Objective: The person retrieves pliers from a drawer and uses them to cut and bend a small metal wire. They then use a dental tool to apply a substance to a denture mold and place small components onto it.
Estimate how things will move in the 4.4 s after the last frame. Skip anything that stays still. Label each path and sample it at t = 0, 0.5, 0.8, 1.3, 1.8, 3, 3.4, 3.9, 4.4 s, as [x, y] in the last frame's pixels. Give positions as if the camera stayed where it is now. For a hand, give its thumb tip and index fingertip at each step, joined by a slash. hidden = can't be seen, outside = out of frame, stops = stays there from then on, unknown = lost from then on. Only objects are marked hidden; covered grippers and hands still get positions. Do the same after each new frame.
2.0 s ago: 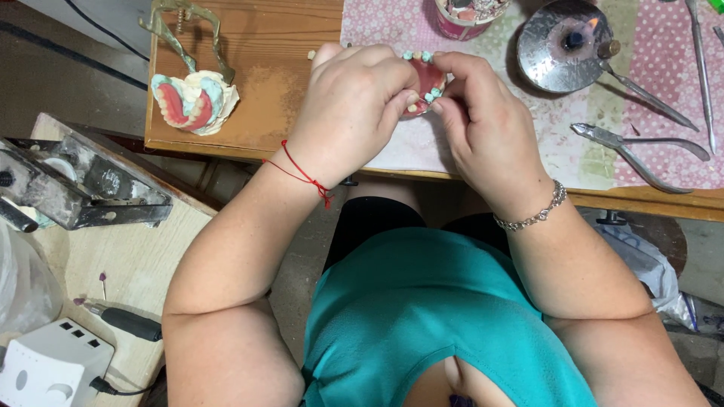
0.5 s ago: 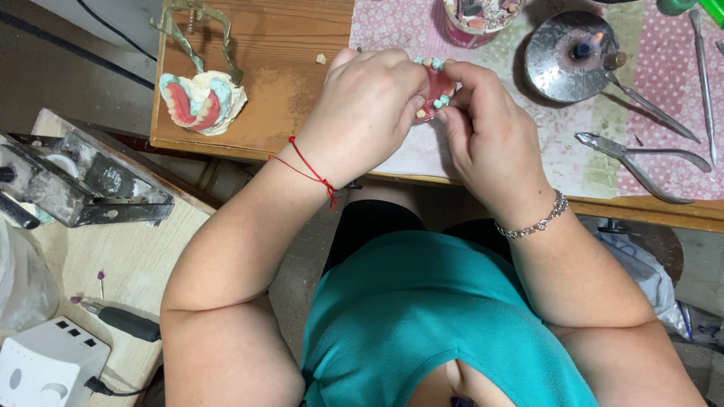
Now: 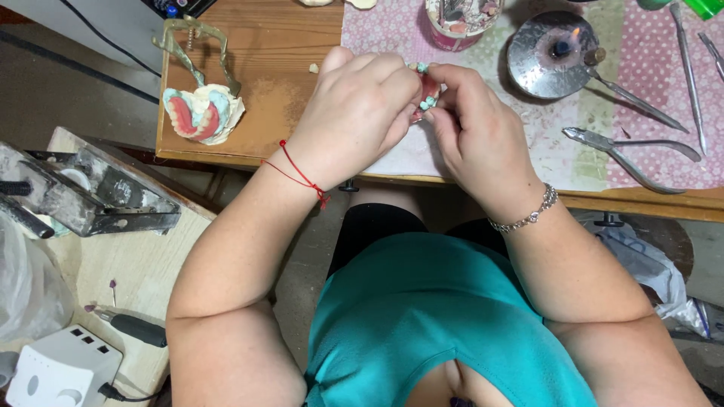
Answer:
steel pliers: [618, 151] [618, 151] [618, 151] [618, 151] [621, 156] [495, 253] [494, 252] [506, 248] [500, 246]
upper denture mold on brass holder: [425, 90] [402, 100] stops
small metal wire clasp: [441, 132] [466, 161] [498, 193] [513, 206] [495, 208] [475, 254] [477, 256] [485, 240] [489, 232]
left hand: [416, 103]/[406, 98] [456, 152]/[457, 149] [492, 199]/[497, 192] [502, 203]/[504, 204] [490, 214]/[486, 224] [463, 258]/[448, 261] [468, 259]/[449, 265] [487, 257]/[494, 240] [481, 241]/[485, 233]
right hand: [434, 113]/[434, 73] [469, 166]/[482, 166] [487, 199]/[498, 198] [512, 216]/[520, 218] [645, 187]/[659, 195] [492, 251]/[479, 255] [493, 250]/[476, 257] [499, 245]/[484, 241] [494, 238]/[485, 247]

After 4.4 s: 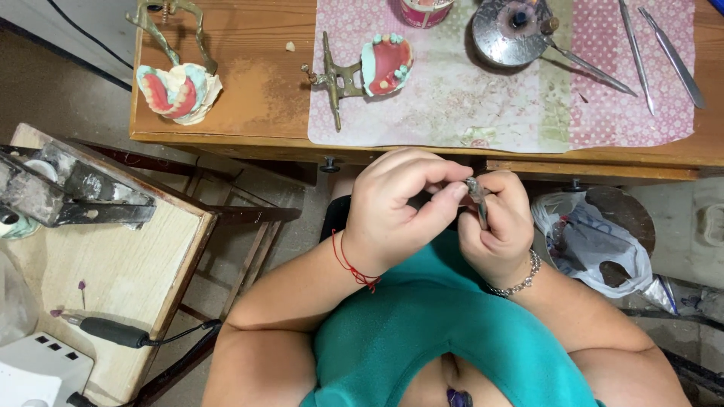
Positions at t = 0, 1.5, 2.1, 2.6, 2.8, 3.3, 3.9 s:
steel pliers: [478, 201] [465, 227] [486, 215] [705, 12] [701, 8] [698, 14] [698, 14]
metal wax spatula: [592, 70] [592, 70] [592, 70] [592, 70] [592, 70] [586, 72] [610, 44]
small metal wire clasp: [467, 183] [460, 209] [484, 191] hidden hidden hidden hidden
left hand: [460, 183]/[463, 177] [450, 205]/[456, 206] [471, 189]/[473, 186] [374, 87]/[365, 95] [363, 102]/[358, 107] [366, 112]/[365, 115] [342, 82]/[341, 80]
right hand: [472, 196]/[465, 205] [451, 262]/[470, 277] [472, 238]/[470, 252] [702, 50]/outside [692, 44]/[722, 34] [601, 73]/[600, 86] [603, 30]/[588, 20]

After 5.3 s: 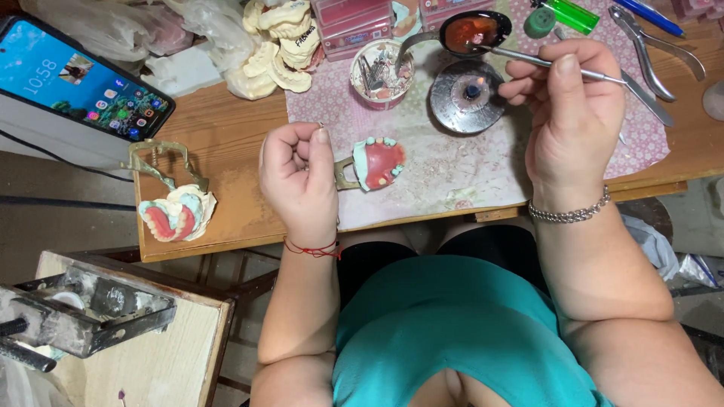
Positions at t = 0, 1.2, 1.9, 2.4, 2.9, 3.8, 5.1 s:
metal wax spatula: [550, 63] [423, 205] [545, 68] [489, 155] [413, 205] [412, 205] [434, 191]
small metal wire clasp: [321, 125] [307, 123] [299, 125] stops
left hand: [318, 133]/[317, 134] [302, 130]/[300, 127] [298, 132]/[296, 134] [297, 130]/[293, 130] stops
right hand: [564, 54]/[551, 56] [422, 220]/[412, 208] [560, 62]/[544, 56] [503, 153]/[489, 144] [410, 223]/[399, 207] [411, 223]/[399, 209] [436, 207]/[425, 190]

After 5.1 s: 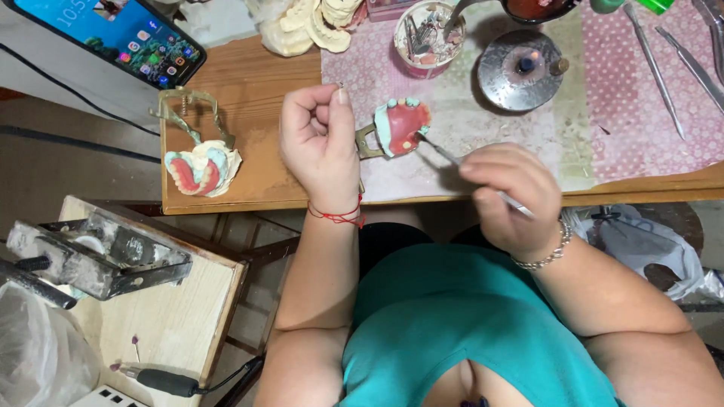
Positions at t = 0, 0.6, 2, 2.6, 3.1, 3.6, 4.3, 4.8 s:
metal wax spatula: [474, 173] [455, 190] [625, 67] [454, 188] [465, 188] [647, 53] [666, 84] [586, 94]
small metal wire clasp: [340, 85] [339, 85] [341, 86] [341, 85] [340, 86] [346, 93] [350, 103] [355, 114]
left hand: [335, 93]/[333, 89] [334, 93]/[332, 89] [339, 95]/[335, 97] [336, 94]/[334, 90] [337, 94]/[335, 90] [343, 101]/[341, 104] [347, 111]/[344, 112] [351, 122]/[349, 124]
right hand: [476, 190]/[463, 171] [448, 205]/[436, 188] [639, 67]/[619, 59] [449, 201]/[437, 184] [467, 199]/[451, 185] [666, 57]/[650, 40] [652, 122]/[661, 63] [607, 110]/[604, 101]

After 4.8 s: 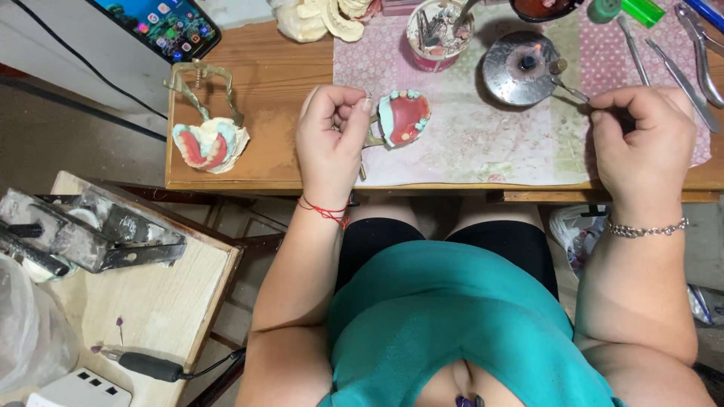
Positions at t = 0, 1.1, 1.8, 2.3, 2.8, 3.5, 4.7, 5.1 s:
metal wax spatula: [583, 97] [603, 106] stops
small metal wire clasp: [369, 96] hidden hidden [447, 136] [438, 164] [417, 133] stops
left hand: [364, 104]/[362, 106] [409, 135]/[410, 130] [430, 135]/[428, 126] [440, 140]/[443, 137] [421, 172]/[432, 163] [409, 148]/[401, 127] [411, 136]/[408, 122] [413, 135]/[410, 122]
right hand: [601, 113]/[598, 104] [456, 164]/[458, 153] [457, 120]/[470, 105] [445, 148]/[459, 134] [442, 164]/[439, 166] [424, 133]/[425, 138] [424, 128]/[438, 122] [426, 126]/[439, 125]

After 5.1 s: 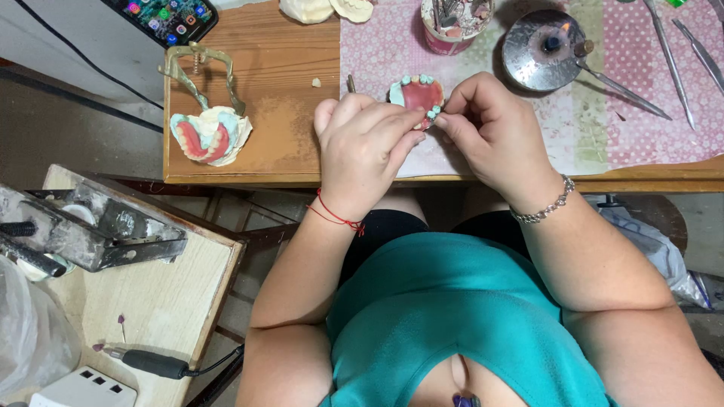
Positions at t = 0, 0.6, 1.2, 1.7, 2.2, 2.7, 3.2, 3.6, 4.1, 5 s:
metal wax spatula: [626, 93] [626, 93] [626, 93] [626, 93] [626, 93] [626, 93] [626, 93] [626, 93] [610, 89] [649, 75]
upper denture mold on brass holder: [413, 102] [414, 98] [413, 98] [412, 99] [410, 97] [410, 98] [411, 101] [413, 103] [410, 114] [423, 112]
left hand: [426, 128]/[423, 113] [427, 127]/[422, 113] [419, 127]/[422, 117] [418, 126]/[420, 118] [418, 127]/[422, 118] [420, 128]/[421, 119] [420, 131]/[420, 112] [421, 137]/[420, 105] [397, 188]/[378, 126] [402, 170]/[393, 157]
right hand: [439, 118]/[453, 116] [433, 121]/[450, 119] [436, 119]/[446, 114] [438, 120]/[448, 114] [434, 119]/[445, 114] [433, 120]/[444, 115] [434, 123]/[445, 115] [437, 125]/[448, 113] [616, 100]/[634, 99] [628, 67]/[622, 53]

